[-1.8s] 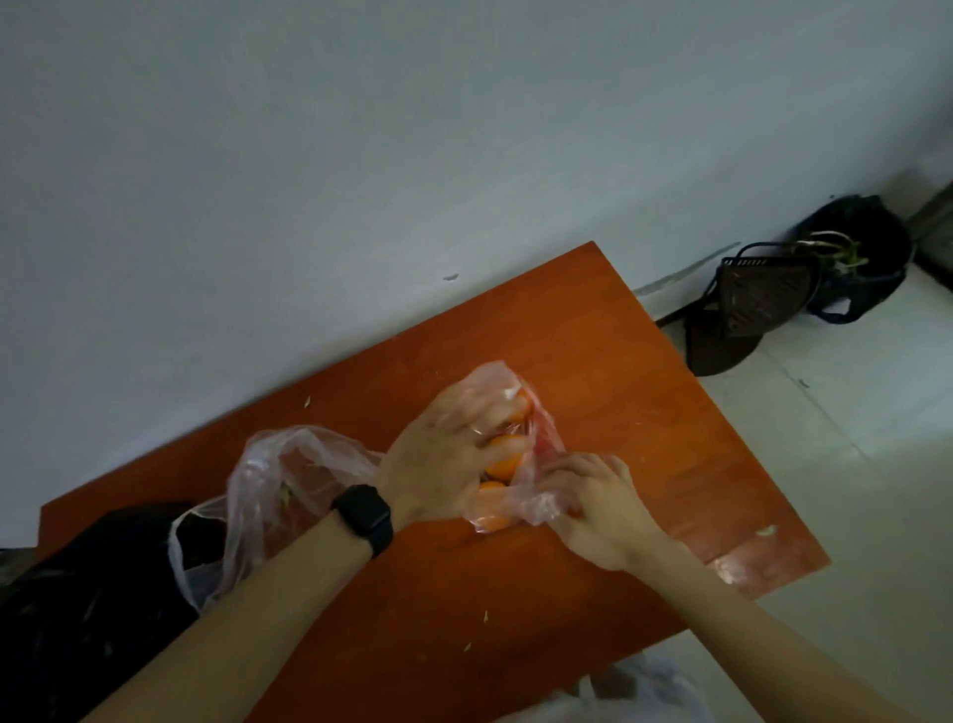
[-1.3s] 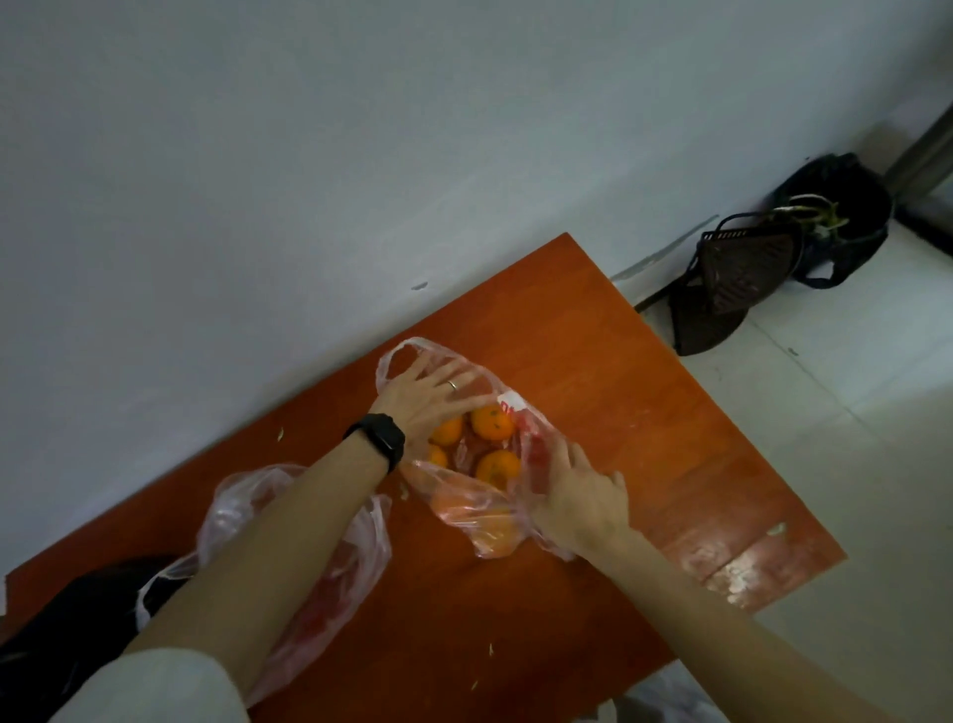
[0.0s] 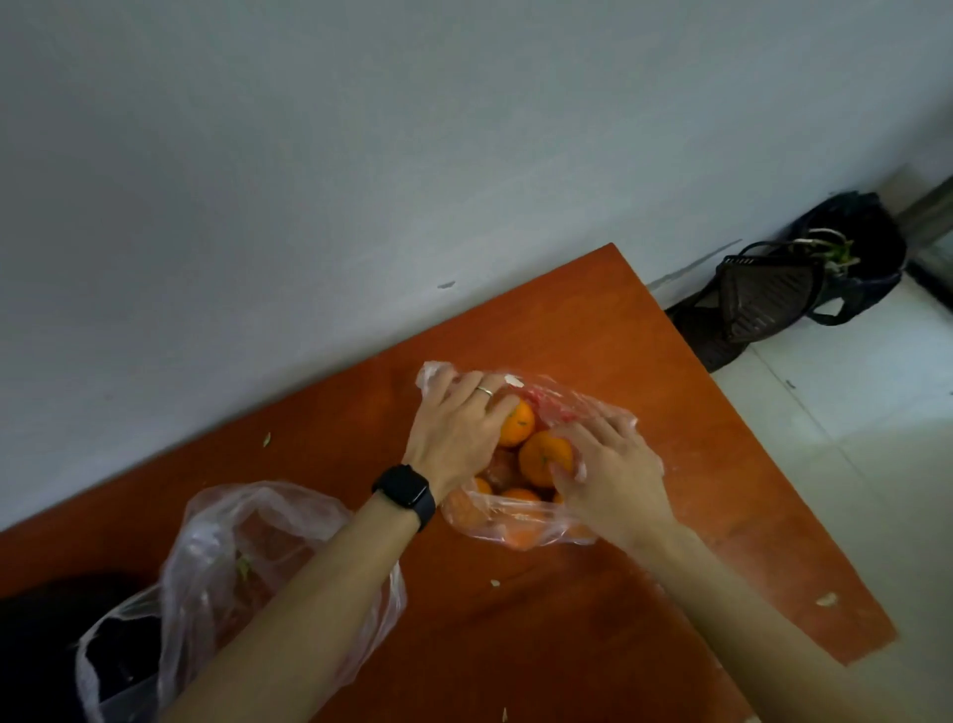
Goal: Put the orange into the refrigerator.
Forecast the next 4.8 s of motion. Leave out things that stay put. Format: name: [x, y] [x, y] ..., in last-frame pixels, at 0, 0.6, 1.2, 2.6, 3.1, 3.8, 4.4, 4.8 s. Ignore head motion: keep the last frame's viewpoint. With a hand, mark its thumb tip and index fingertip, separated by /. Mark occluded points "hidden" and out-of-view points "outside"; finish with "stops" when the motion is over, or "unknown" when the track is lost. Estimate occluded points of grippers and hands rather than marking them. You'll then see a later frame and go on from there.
orange: [514, 422] [517, 423] [540, 474] hidden hidden hidden hidden hidden
orange: [545, 458] [535, 457] [689, 520] hidden hidden hidden hidden hidden
left hand: [492, 417]/[510, 398] [505, 446]/[521, 396] [569, 519]/[554, 416] unknown
right hand: [556, 465]/[551, 434] [534, 490]/[542, 420] [675, 608]/[701, 492] unknown

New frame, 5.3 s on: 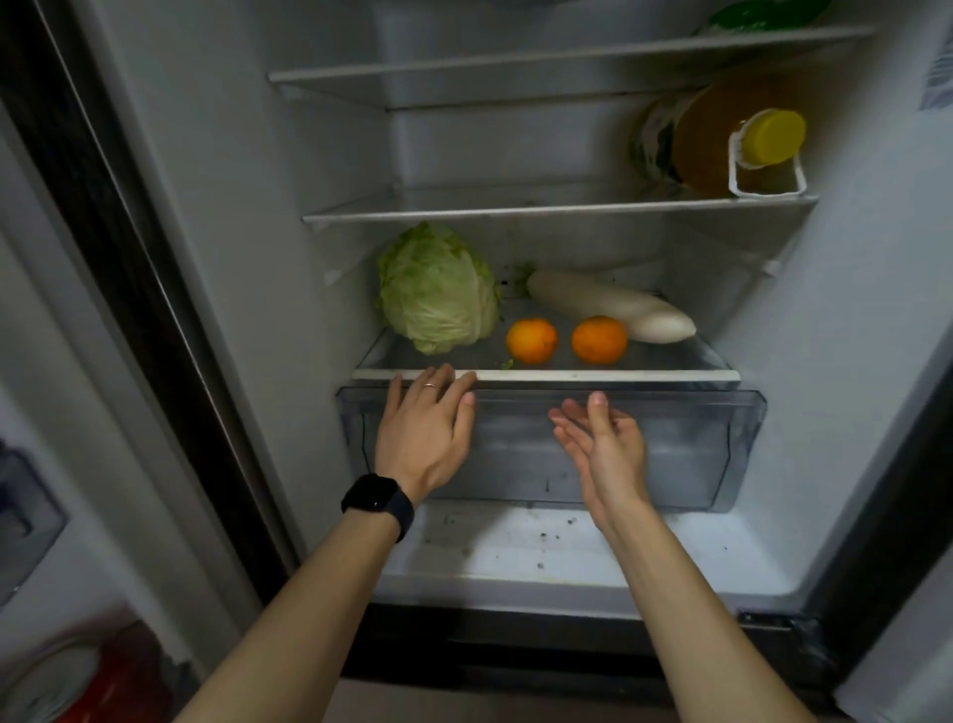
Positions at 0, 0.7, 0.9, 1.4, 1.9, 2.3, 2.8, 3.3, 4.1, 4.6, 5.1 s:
orange: [532, 341] [532, 341] [532, 341] [532, 341] [534, 345] [533, 339] [417, 478] [429, 429] [426, 428] [391, 472] [297, 588]
orange: [599, 340] [599, 340] [599, 340] [599, 340] [599, 346] [598, 340] [507, 463] [461, 427] [460, 425] [430, 479] [325, 663]
clear refrigerator drawer: [548, 447] [552, 553] [557, 578] [556, 587] stops
left hand: [465, 393]/[469, 374] [436, 509]/[438, 482] [431, 545]/[434, 513] [451, 498]/[422, 532] [545, 360]/[505, 317] [547, 356]/[515, 313] [445, 487]/[422, 471] [431, 426]/[422, 412] [427, 436]/[422, 438] [470, 465]/[477, 435] outside
right hand: [596, 395]/[584, 400] [622, 511]/[603, 514] [633, 546]/[608, 550] [598, 614]/[598, 632] [582, 349]/[622, 318] [575, 347]/[615, 321] [493, 473]/[516, 461] [453, 443]/[475, 411] [465, 455]/[481, 431] [487, 483]/[481, 465] outside

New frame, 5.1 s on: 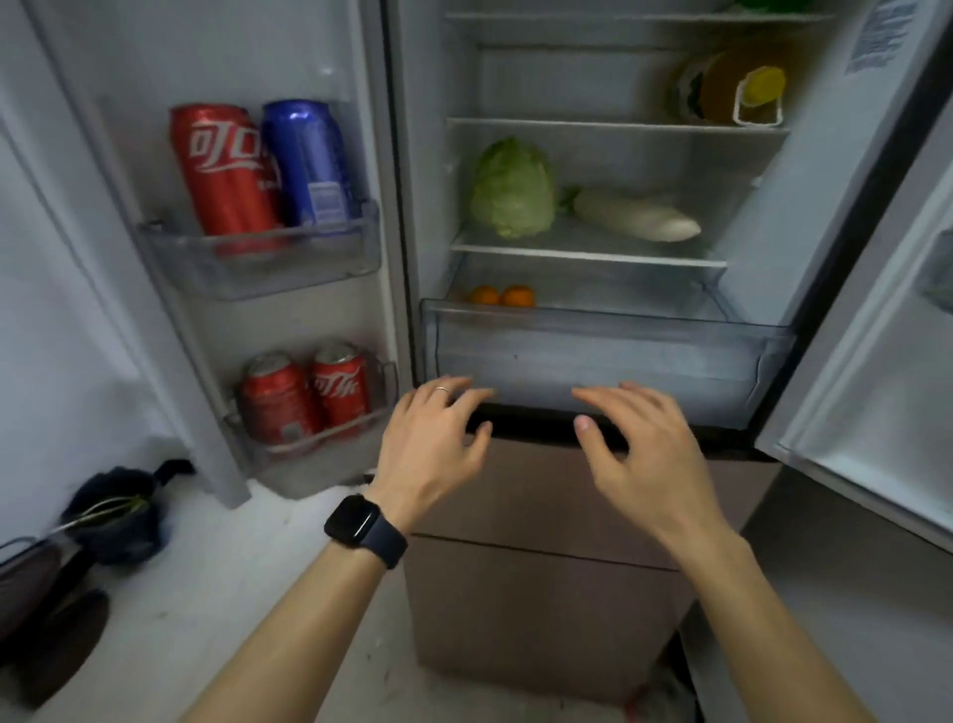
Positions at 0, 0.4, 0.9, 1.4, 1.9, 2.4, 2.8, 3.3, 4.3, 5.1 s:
orange: hidden hidden outside outside outside outside outside outside outside [13, 717]
left hand: [483, 425]/[485, 390] outside/[169, 666] unknown
right hand: [583, 420]/[577, 393] [360, 646]/[348, 606] unknown

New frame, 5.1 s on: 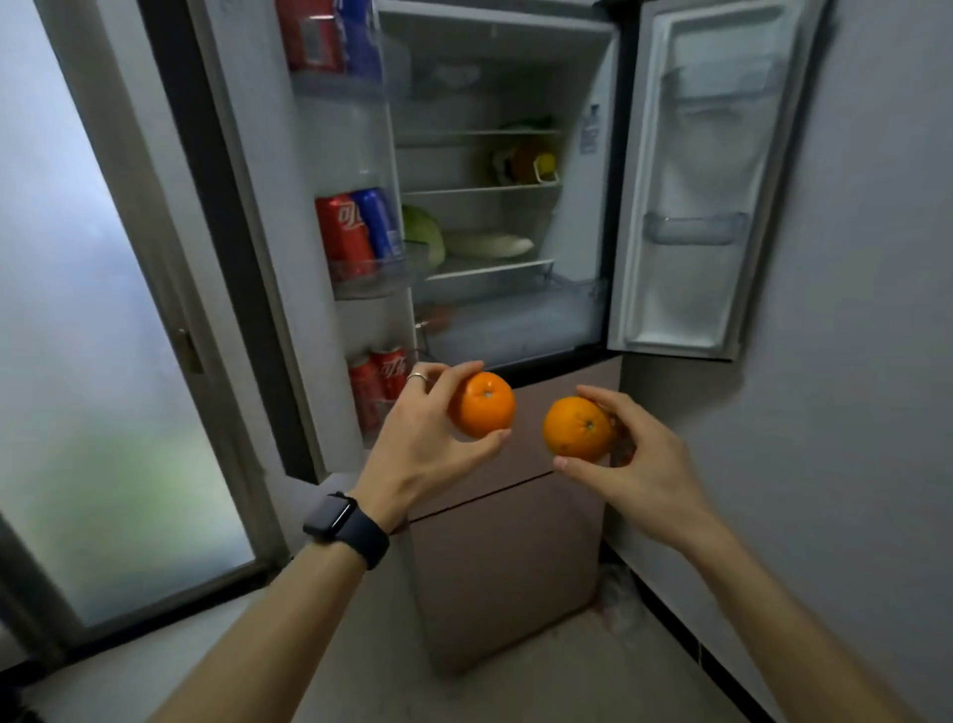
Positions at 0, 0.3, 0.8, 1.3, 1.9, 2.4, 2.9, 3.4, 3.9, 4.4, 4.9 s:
orange: [482, 404] [500, 285] [478, 251] [446, 306] [429, 323] [429, 324] [456, 294] hidden hidden hidden hidden
orange: [578, 428] [567, 301] [525, 246] [475, 294] [446, 319] [446, 318] [472, 285] hidden hidden hidden hidden
left hand: [506, 436]/[477, 364] [518, 302]/[496, 260] [494, 254]/[466, 243] [458, 305]/[448, 298] [436, 318]/[428, 309] [435, 319]/[428, 310] [461, 270]/[447, 266] [452, 446]/[428, 429] outside unknown
right hand: [554, 468]/[574, 391] [552, 326]/[565, 272] [517, 258]/[522, 232] [479, 300]/[478, 289] [449, 324]/[443, 310] [453, 323]/[438, 309] [479, 270]/[468, 269] [495, 399]/[475, 393] outside outside unknown

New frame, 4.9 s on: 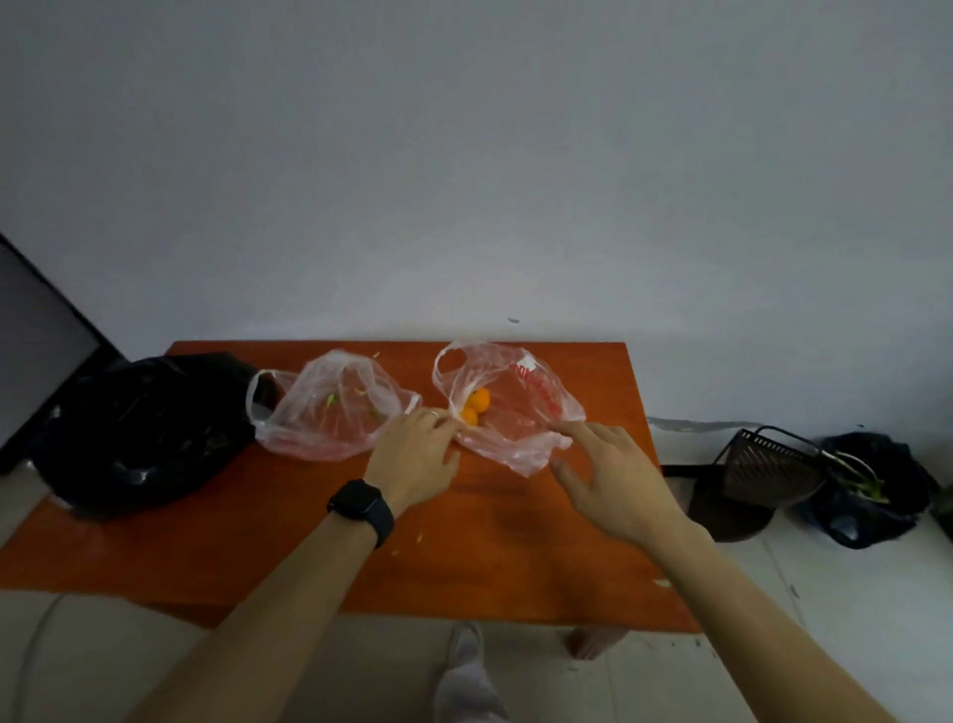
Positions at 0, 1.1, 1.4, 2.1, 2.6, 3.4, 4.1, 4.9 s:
orange: [466, 416] [466, 416] [462, 419] [456, 397] [529, 336] hidden hidden hidden
orange: [478, 400] [478, 400] [469, 386] [487, 368] [576, 358] hidden hidden hidden
clear plastic bag with red print: [509, 405] [461, 376] [452, 358] [452, 358] [452, 358] hidden hidden hidden
left hand: [459, 445]/[465, 418] [433, 403]/[461, 377] [438, 418]/[460, 394] [455, 396]/[455, 371] [532, 341]/[530, 306] unknown
right hand: [552, 458]/[550, 423] [479, 410]/[489, 364] [479, 396]/[474, 368] [480, 378]/[489, 351] [552, 380]/[584, 338] unknown

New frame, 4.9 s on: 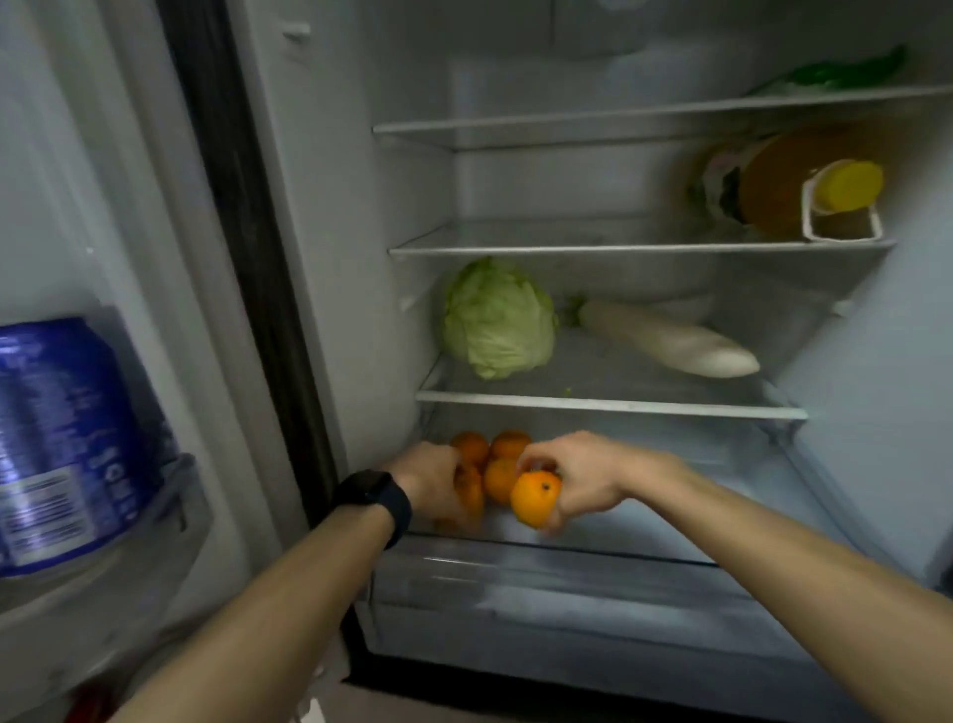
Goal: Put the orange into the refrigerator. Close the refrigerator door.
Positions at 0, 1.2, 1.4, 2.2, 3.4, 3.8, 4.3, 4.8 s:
orange: [459, 504] [453, 526] [453, 529] hidden hidden hidden hidden hidden
orange: [538, 498] [499, 521] [501, 524] [488, 523] hidden hidden hidden hidden
clear refrigerator drawer: [633, 626] [633, 626] [633, 626] [613, 618] [596, 463] [583, 457] [565, 460] [565, 460]
right hand: [541, 535]/[518, 476] [505, 542]/[482, 496] [505, 528]/[499, 493] [663, 630]/[703, 554] [640, 448]/[653, 412] [638, 458]/[650, 403] outside unknown

